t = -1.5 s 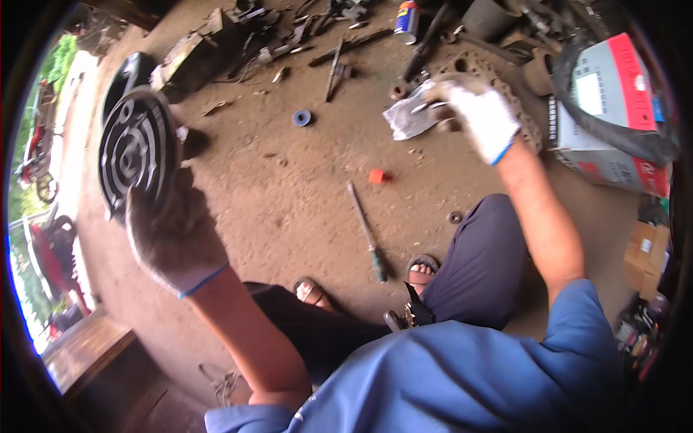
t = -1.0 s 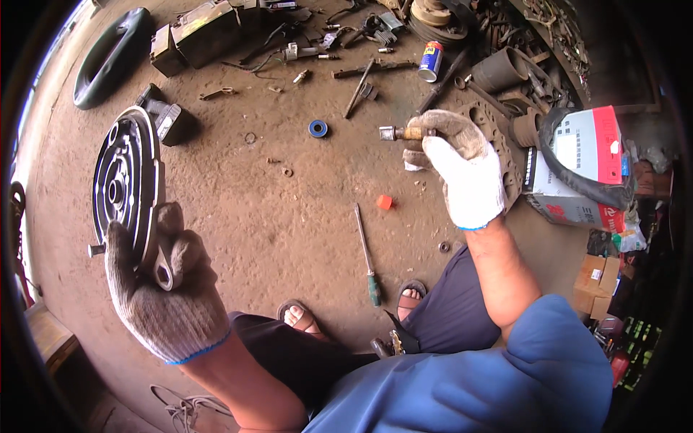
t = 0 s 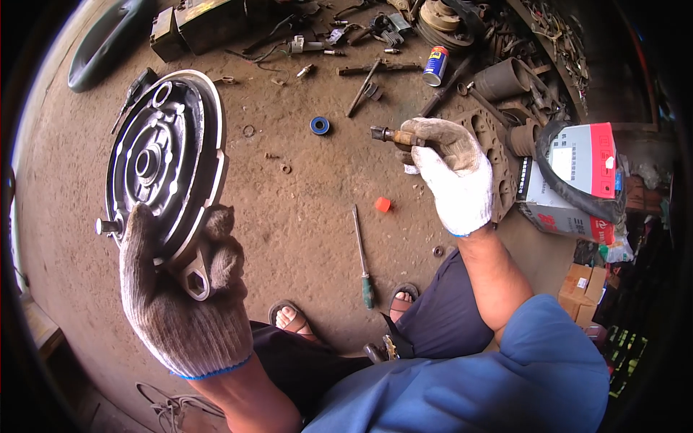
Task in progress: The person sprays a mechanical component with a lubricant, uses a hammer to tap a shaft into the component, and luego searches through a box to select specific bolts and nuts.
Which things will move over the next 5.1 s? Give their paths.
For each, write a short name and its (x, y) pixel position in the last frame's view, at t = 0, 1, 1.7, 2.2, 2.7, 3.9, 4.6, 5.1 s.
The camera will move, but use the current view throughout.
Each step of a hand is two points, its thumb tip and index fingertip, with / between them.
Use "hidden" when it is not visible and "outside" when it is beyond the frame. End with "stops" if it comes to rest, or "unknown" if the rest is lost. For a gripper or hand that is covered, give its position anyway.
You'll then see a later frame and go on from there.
round metal brake backing plate: (165, 168) (170, 156) (133, 181) (199, 159) (294, 142) (207, 137) (228, 138) (239, 135)
short metal cam shaft: (396, 136) (373, 185) (284, 161) stops
lubricant spray can with red straw: hidden hidden hidden (499, 281) (487, 284) (419, 267) (433, 272) (437, 269)
left hand: (129, 213)/(159, 201) (155, 215)/(172, 175) (125, 250)/(153, 196) (180, 205)/(212, 176) (267, 179)/(278, 191) (230, 185)/(217, 174) (252, 198)/(218, 165) (262, 193)/(227, 160)
right hand: (420, 151)/(419, 127) (380, 187)/(375, 177) (401, 149)/(398, 132) (514, 276)/(540, 281) (491, 273)/(484, 273) (391, 289)/(430, 233) (399, 290)/(454, 233) (403, 282)/(459, 218)

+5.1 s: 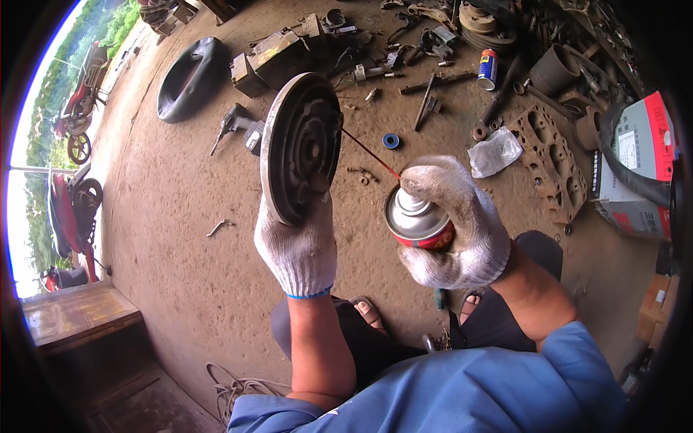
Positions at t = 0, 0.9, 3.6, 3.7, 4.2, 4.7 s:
round metal brake backing plate: (302, 148) (304, 153) (325, 170) (333, 169) (339, 176) (285, 163)
lubricant spray can with red straw: (421, 224) (462, 220) (488, 229) (479, 218) (473, 216) (461, 208)
left hand: (319, 183)/(297, 164) (296, 181)/(307, 175) (303, 204)/(305, 176) (309, 205)/(311, 175) (319, 213)/(322, 178) (273, 180)/(283, 175)
right hand: (409, 242)/(413, 178) (449, 235)/(467, 151) (483, 251)/(496, 168) (470, 244)/(468, 166) (469, 239)/(465, 160) (457, 221)/(465, 151)

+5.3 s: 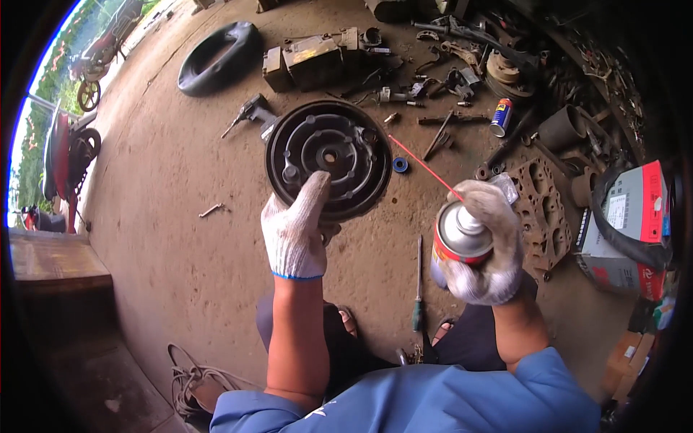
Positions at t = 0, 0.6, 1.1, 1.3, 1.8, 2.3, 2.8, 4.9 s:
round metal brake backing plate: (328, 159) (325, 158) (328, 159) (325, 159) (319, 148) (321, 148) (284, 190) (367, 308)
lubricant spray can with red straw: (461, 240) (451, 241) (451, 239) (450, 236) (458, 236) (459, 236) (551, 223) (537, 290)
left hand: (316, 178)/(317, 175) (320, 176)/(317, 171) (324, 178)/(321, 172) (326, 177)/(321, 170) (327, 183)/(310, 164) (332, 179)/(309, 160) (273, 193)/(272, 190) (280, 370)/(276, 370)
right hand: (452, 261)/(471, 203) (435, 259)/(450, 203) (439, 255)/(449, 200) (439, 252)/(450, 195) (455, 257)/(468, 188) (457, 240)/(470, 178) (560, 225)/(582, 205) outside

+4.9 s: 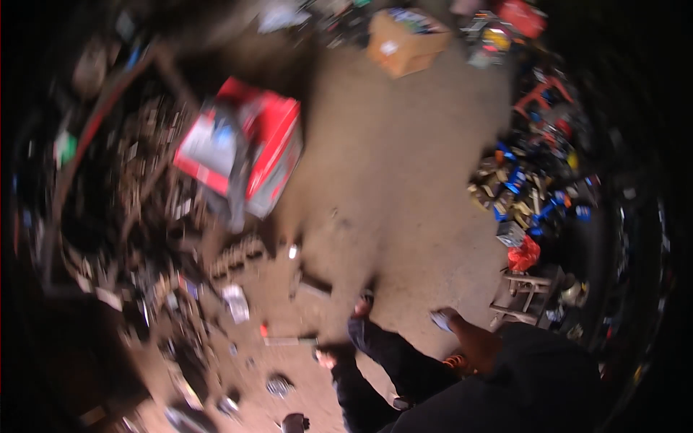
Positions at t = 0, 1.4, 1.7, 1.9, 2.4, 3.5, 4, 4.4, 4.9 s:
left hand: (298, 413)/(300, 413) (499, 75)/(495, 74) (506, 57)/(506, 59) (525, 55)/(522, 57) (561, 63)/(558, 64) (528, 25)/(527, 26) (550, 30)/(549, 31) (570, 44)/(569, 47) unknown
right hand: (426, 313)/(430, 319) (529, 213)/(527, 215) (566, 144)/(563, 146) (564, 121)/(560, 123) (572, 133)/(570, 133) (573, 63)/(573, 66) (572, 54)/(572, 56) (576, 54)/(576, 56) (597, 63)/(598, 66)

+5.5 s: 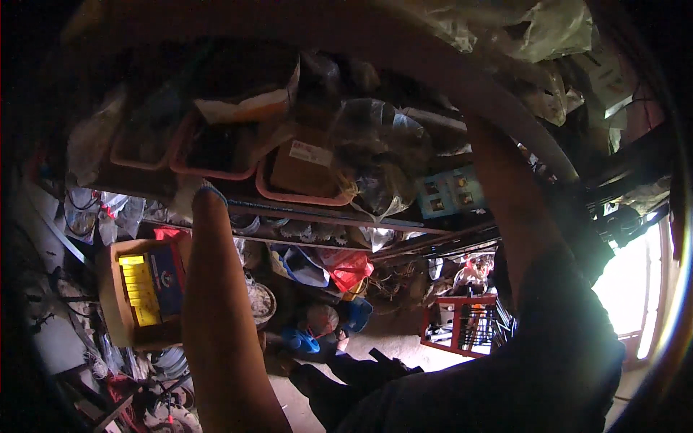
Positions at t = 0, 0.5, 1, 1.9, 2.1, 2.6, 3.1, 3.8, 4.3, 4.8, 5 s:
small blue printed carton: (452, 192) (452, 192) (452, 192) (454, 188) (465, 175) (474, 177) (468, 172) (484, 162) (491, 172) (514, 159) (514, 159)
right hand: (440, 94)/(448, 86) (438, 96)/(443, 86) (362, 171)/(367, 149) (454, 158)/(464, 156) (447, 183)/(471, 172) (456, 187)/(463, 180) (463, 188)/(467, 178) (475, 169)/(478, 181) (462, 186)/(466, 191) (468, 176)/(470, 172) (474, 184)/(480, 182)

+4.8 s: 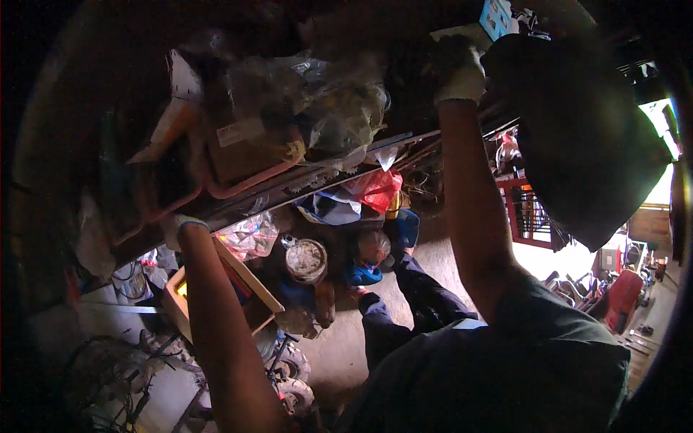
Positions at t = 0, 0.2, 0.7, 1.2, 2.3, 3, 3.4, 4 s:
wooden parts box: (352, 30) (352, 30) (410, 17) (407, 7) (478, 203) (443, 324) (466, 294) (460, 285)
left hand: (180, 202)/(182, 222) (178, 203)/(182, 220) (272, 150)/(253, 144) (377, 15)/outside (447, 288)/(427, 286) (426, 365)/(426, 357) (450, 315)/(451, 308) (449, 285)/(448, 283)
right hand: (451, 57)/(454, 51) (466, 62)/(474, 57) (420, 38)/(410, 38) (398, 42)/(390, 35) (423, 277)/(395, 248) (406, 354)/(400, 338) (435, 312)/(434, 305) (436, 307)/(434, 311)

